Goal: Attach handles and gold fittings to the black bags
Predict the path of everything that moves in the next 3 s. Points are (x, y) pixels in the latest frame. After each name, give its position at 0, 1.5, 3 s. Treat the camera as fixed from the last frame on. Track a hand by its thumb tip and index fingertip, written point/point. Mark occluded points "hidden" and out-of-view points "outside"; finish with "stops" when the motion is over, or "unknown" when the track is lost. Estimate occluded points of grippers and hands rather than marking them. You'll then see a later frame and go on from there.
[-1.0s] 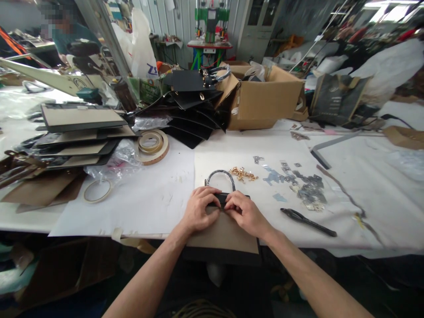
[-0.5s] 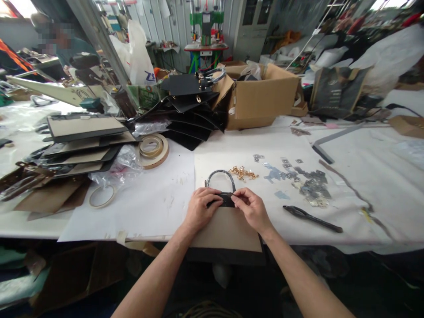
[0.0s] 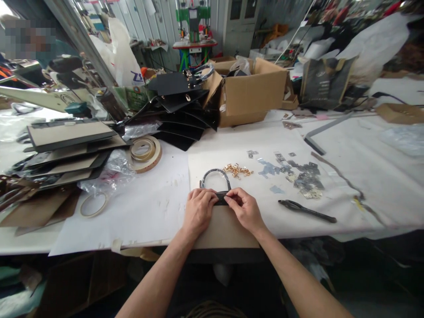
left hand: (216, 199)/(217, 201) (223, 197)/(222, 198) (217, 209)/(216, 203)
right hand: (226, 198)/(228, 199) (231, 193)/(231, 194) (223, 203)/(218, 203)

